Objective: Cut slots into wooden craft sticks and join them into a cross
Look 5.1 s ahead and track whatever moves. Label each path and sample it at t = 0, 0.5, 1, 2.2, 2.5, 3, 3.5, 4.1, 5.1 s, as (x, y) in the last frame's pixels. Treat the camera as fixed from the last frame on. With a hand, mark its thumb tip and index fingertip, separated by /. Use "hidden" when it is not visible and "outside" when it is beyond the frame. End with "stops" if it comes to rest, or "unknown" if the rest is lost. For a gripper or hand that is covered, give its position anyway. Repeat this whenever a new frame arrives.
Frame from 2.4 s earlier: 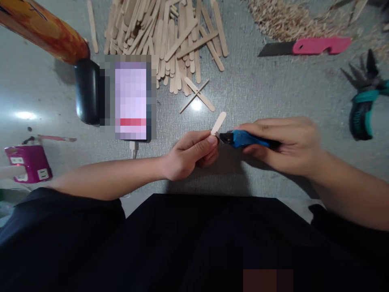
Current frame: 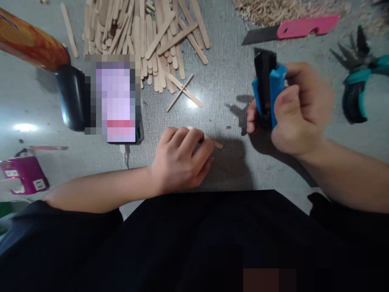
blue utility knife: hidden (293, 72) hidden (276, 141) (273, 140) (272, 141) (266, 150) (265, 150) (304, 133)
wooden craft stick: (205, 137) (214, 122) (214, 120) (216, 121) (215, 120) (215, 120) (214, 119) (215, 118) (218, 123)
left hand: (208, 155)/(213, 143) (215, 165)/(225, 131) (216, 166)/(228, 129) (214, 165)/(233, 129) (215, 165)/(229, 131) (215, 165)/(228, 131) (215, 166)/(227, 133) (216, 165)/(226, 132) (216, 165)/(228, 135)

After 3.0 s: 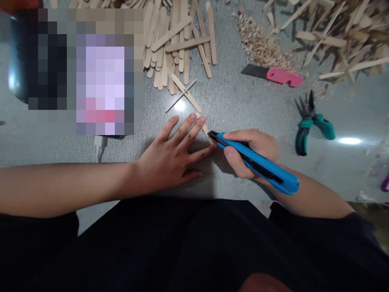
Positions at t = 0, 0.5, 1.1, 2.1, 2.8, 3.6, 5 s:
blue utility knife: (254, 161) (251, 168) (248, 168) (277, 158) (261, 162) (256, 173) (255, 166)
right hand: (223, 150)/(219, 140) (219, 149)/(212, 147) (217, 151)/(212, 140) (226, 145)/(225, 138) (216, 147)/(216, 139) (211, 146)/(209, 147) (217, 146)/(215, 138)

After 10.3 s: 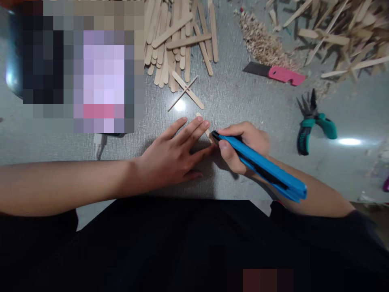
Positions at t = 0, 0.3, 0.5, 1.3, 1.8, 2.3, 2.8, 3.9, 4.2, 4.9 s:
blue utility knife: (260, 164) (258, 163) (258, 163) (252, 168) (263, 168) (273, 168) (263, 163) (255, 173) (247, 173) (269, 155)
right hand: (219, 144)/(215, 136) (218, 143)/(215, 136) (217, 144)/(215, 137) (214, 140)/(209, 144) unknown

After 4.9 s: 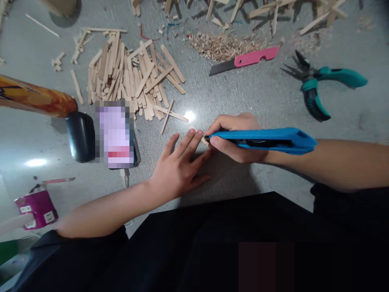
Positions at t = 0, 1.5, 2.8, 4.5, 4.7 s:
blue utility knife: (261, 140) (279, 131) (262, 139) (242, 172) (244, 170)
wooden craft stick: (202, 140) (211, 142) (204, 138) stops
left hand: (205, 173)/(213, 148) (206, 175)/(214, 159) (209, 178)/(216, 143) (210, 177)/(211, 146) (210, 179)/(214, 145)
right hand: (211, 140)/(208, 141) (218, 139)/(220, 144) (211, 138)/(215, 136) (213, 154)/(218, 159) unknown

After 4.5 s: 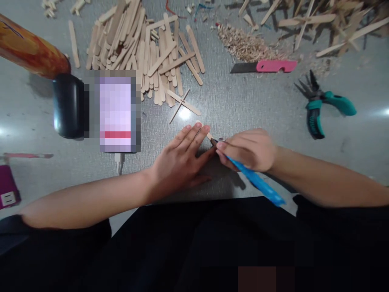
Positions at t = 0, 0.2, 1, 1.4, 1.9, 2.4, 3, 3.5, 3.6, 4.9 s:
blue utility knife: (249, 174) (252, 172) (264, 166) (264, 165) (265, 166) (272, 159) (269, 167) (270, 166) (264, 172) (278, 166)

